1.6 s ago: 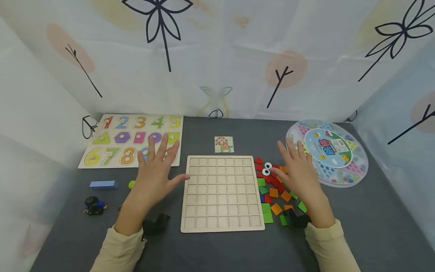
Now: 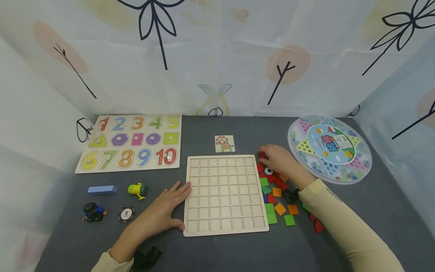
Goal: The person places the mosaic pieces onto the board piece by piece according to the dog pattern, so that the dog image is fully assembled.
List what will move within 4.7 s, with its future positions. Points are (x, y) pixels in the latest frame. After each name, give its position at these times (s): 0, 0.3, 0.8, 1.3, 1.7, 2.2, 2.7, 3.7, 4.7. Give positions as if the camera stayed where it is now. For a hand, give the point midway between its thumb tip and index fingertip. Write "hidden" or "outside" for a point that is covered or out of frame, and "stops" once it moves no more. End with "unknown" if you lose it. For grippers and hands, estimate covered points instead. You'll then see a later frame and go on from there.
red quarter-circle tile: (262, 155) (262, 156) (239, 152) (205, 159) stops
orange square tile: (287, 169) (287, 169) (287, 169) (287, 169) (287, 169) (287, 168) (287, 167) (212, 162) (214, 161)
right hand: (255, 158) (258, 157) (234, 155) (201, 162) (199, 165) (239, 154) (281, 168) (208, 163) (277, 167)

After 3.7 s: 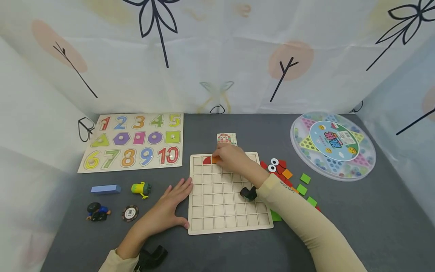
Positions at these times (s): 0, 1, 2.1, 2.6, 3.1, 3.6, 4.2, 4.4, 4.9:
red quarter-circle tile: (283, 164) (283, 164) (282, 158) (278, 153) (225, 157) stops
right hand: (211, 161) (280, 165) (277, 160) (268, 156) (220, 159) (219, 162) (255, 159) (259, 165) (257, 165)

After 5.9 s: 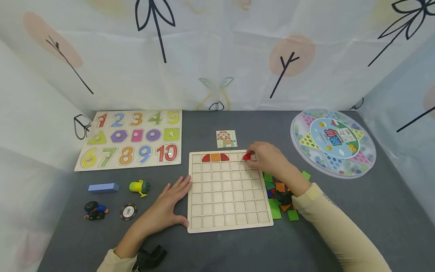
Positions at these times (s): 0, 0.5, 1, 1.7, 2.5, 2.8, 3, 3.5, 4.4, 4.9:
red quarter-circle tile: (247, 156) (198, 165) stops
green square tile: (268, 178) (268, 178) (268, 178) (268, 178) (269, 179) (263, 173) (229, 173) (196, 176) stops
right hand: (243, 160) (196, 166) (194, 168) (264, 178) (267, 182) (259, 176) (229, 174) (196, 176) (263, 184) (272, 197)

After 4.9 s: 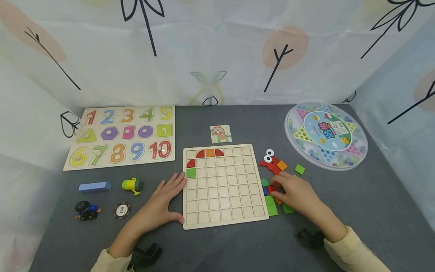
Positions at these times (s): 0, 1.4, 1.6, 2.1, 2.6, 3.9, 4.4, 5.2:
red quarter-circle tile: (273, 189) (255, 181) (217, 180) (191, 182) stops
round white eye tile: (270, 153) (270, 153) (270, 153) (270, 153) (270, 153) (256, 150) (202, 162) (201, 162)
right hand: (267, 192) (248, 185) (214, 183) (186, 184) (185, 183) (248, 153) (198, 163) (209, 160)

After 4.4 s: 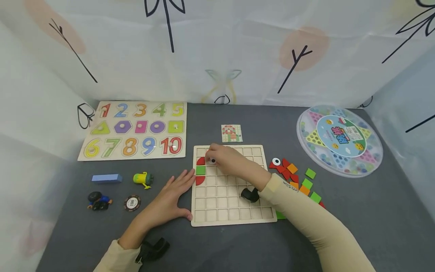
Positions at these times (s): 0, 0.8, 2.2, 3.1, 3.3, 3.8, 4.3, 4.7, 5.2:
red triangle tile: (273, 165) hidden (271, 163) (221, 161) stops
round white eye tile: (277, 162) (277, 162) (277, 162) (277, 162) (277, 162) (277, 161) (278, 161) (242, 158) (230, 161)
right hand: (208, 161) (219, 159) (265, 164) (217, 162) (217, 163) (254, 155) (269, 162) (237, 161) (225, 163)

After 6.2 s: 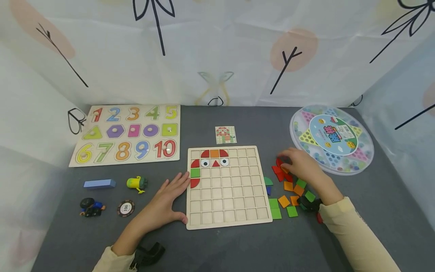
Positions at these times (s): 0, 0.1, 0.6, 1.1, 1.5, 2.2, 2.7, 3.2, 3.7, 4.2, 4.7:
red quarter-circle tile: (279, 162) (279, 162) (276, 161) (262, 155) (210, 170) (206, 173) stops
small red tile: (276, 170) (276, 170) (276, 170) (276, 170) (276, 170) (276, 170) (276, 170) (273, 168) (271, 171) (271, 168) (250, 168)
right hand: (276, 162) (275, 162) (272, 164) (255, 160) (207, 171) (213, 169) (271, 169) (268, 171) (265, 172) (265, 171) (244, 171)

